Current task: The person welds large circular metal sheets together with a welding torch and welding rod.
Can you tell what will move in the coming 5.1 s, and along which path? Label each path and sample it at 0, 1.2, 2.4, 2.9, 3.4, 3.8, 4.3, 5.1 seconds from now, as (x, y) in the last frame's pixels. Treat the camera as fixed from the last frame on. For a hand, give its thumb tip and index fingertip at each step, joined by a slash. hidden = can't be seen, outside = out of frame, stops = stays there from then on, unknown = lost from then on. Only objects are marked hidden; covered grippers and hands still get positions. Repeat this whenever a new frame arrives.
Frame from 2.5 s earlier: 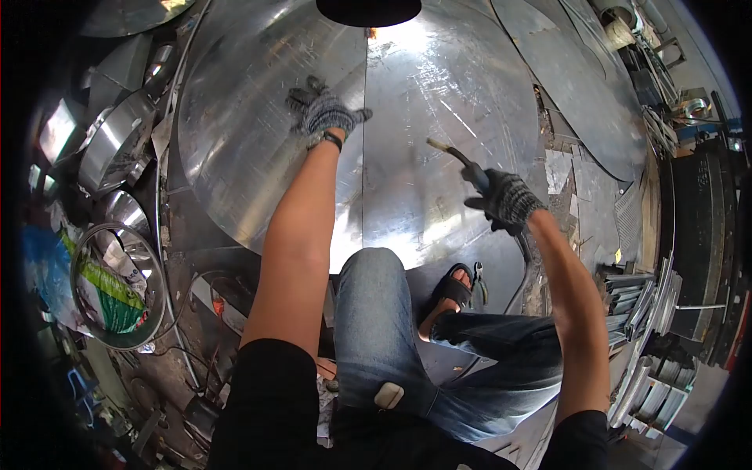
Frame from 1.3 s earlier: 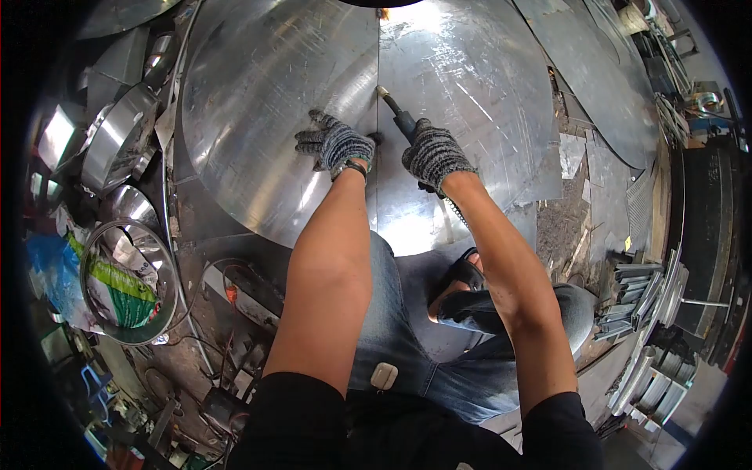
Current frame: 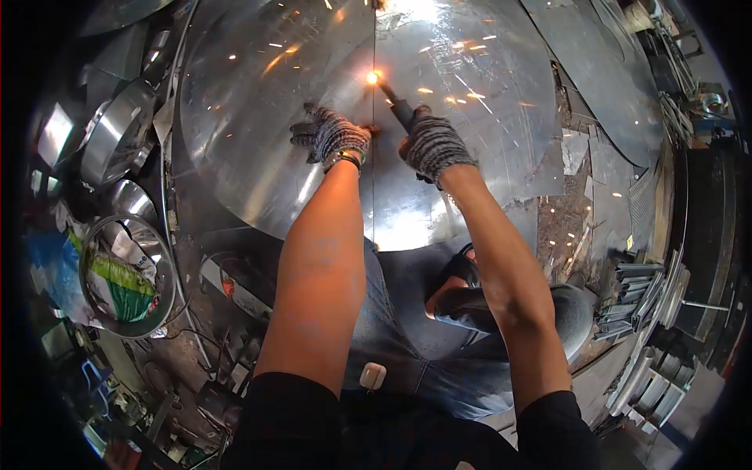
welding torch: (402, 112) (402, 186) (402, 217) (402, 236) stops
left hand: (375, 126)/(302, 107) (349, 119)/(302, 108) (381, 123)/(305, 107) unknown
right hand: (413, 140)/(424, 122) (417, 208)/(424, 190) (417, 235)/(419, 214) (416, 253)/(417, 240) stops

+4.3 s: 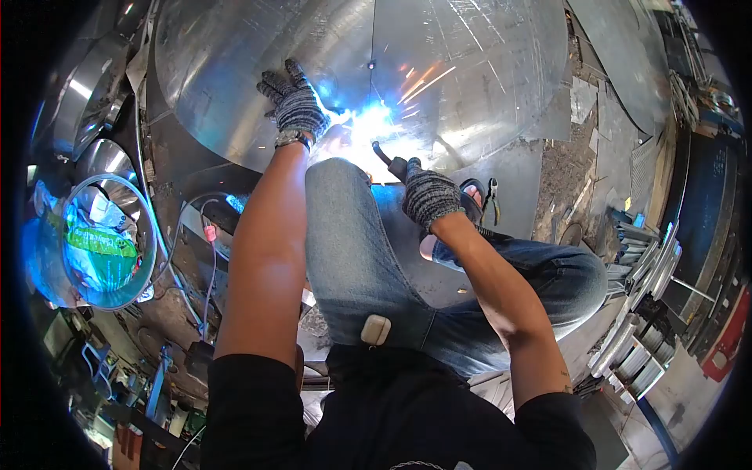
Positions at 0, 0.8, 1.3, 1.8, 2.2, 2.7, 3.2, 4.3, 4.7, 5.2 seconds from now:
welding torch: (399, 168) (401, 170) (400, 170) (499, 93) (475, 84) (457, 83) (449, 81) (545, 41) outside outside
left hand: (342, 109)/(286, 60) (327, 45)/(293, 50) (333, 45)/(295, 46) (334, 45)/(298, 43) (332, 49)/(288, 54) (325, 56)/(276, 60) (325, 58)/(270, 59) outside outside outside
right hand: (415, 189)/(419, 171) (418, 189)/(421, 169) (414, 193)/(421, 172) (502, 112)/(503, 107) (478, 103)/(479, 94) (464, 92)/(453, 87) (456, 91)/(449, 88) (538, 67)/(539, 48) outside outside

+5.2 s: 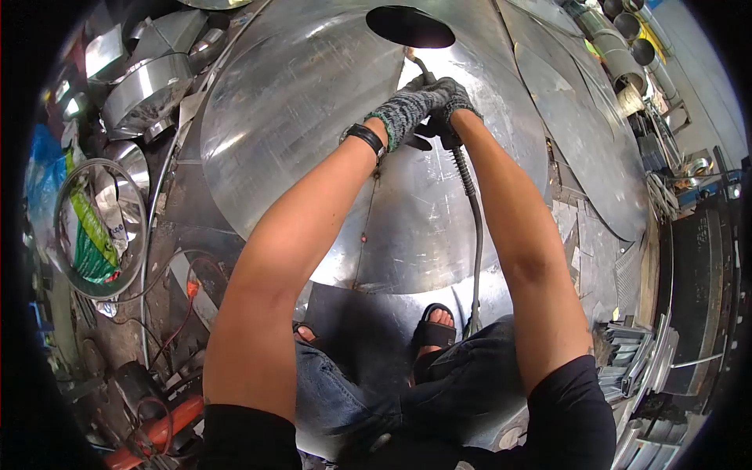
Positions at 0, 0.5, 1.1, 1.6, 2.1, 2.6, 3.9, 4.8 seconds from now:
welding torch: (432, 89) (428, 85) (426, 81) (427, 80) (423, 80) (435, 110) (447, 133) (463, 130)
left hand: (446, 93)/(442, 89) (439, 94)/(436, 89) (434, 92)/(429, 77) (436, 90)/(433, 78) (426, 81)/(428, 78) (426, 125)/(431, 130) (465, 101)/(470, 109) (478, 155)/(477, 134)
right hand: (417, 113)/(426, 102) (411, 99)/(425, 100) (409, 106)/(421, 81) (410, 101)/(421, 88) (405, 91)/(414, 68) (418, 155)/(425, 141) (444, 125)/(423, 90) (480, 318)/(495, 320)

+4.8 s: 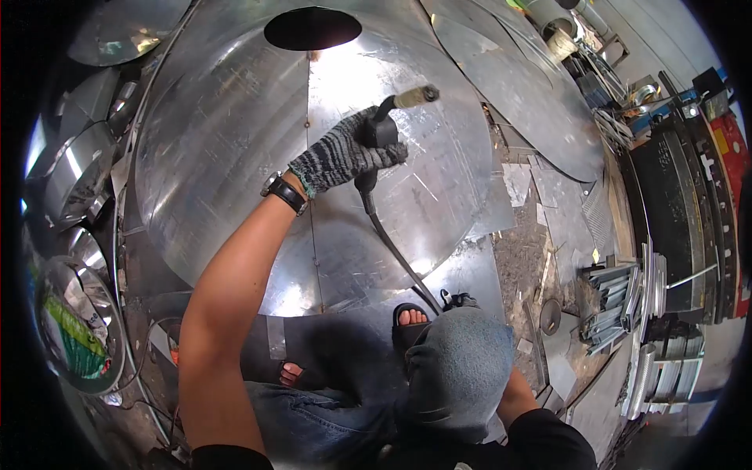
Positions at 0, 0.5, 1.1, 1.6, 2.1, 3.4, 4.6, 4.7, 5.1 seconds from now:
welding torch: (378, 132) (350, 212) (360, 236) (362, 233) (360, 221) (375, 191) (409, 215) (402, 208) (361, 204)
cutting pliers with green-yellow handles: (449, 301) (476, 256) (511, 255) (484, 255) (466, 247) (460, 186) (493, 217) (503, 221) (491, 253)
left hand: (400, 156)/(396, 131) (367, 247)/(373, 211) (380, 274)/(382, 231) (385, 268)/(384, 237) (376, 252)/(375, 230) (412, 212)/(384, 202) (431, 235)/(395, 214) (426, 229)/(395, 213) (383, 226)/(374, 210)
right hand: (457, 304)/(473, 302) (464, 257)/(468, 252) (500, 238)/(507, 222) (511, 224)/(506, 188) (501, 226)/(488, 202) (462, 193)/(472, 189) (470, 235)/(482, 212) (484, 235)/(492, 211) (490, 270)/(490, 269)

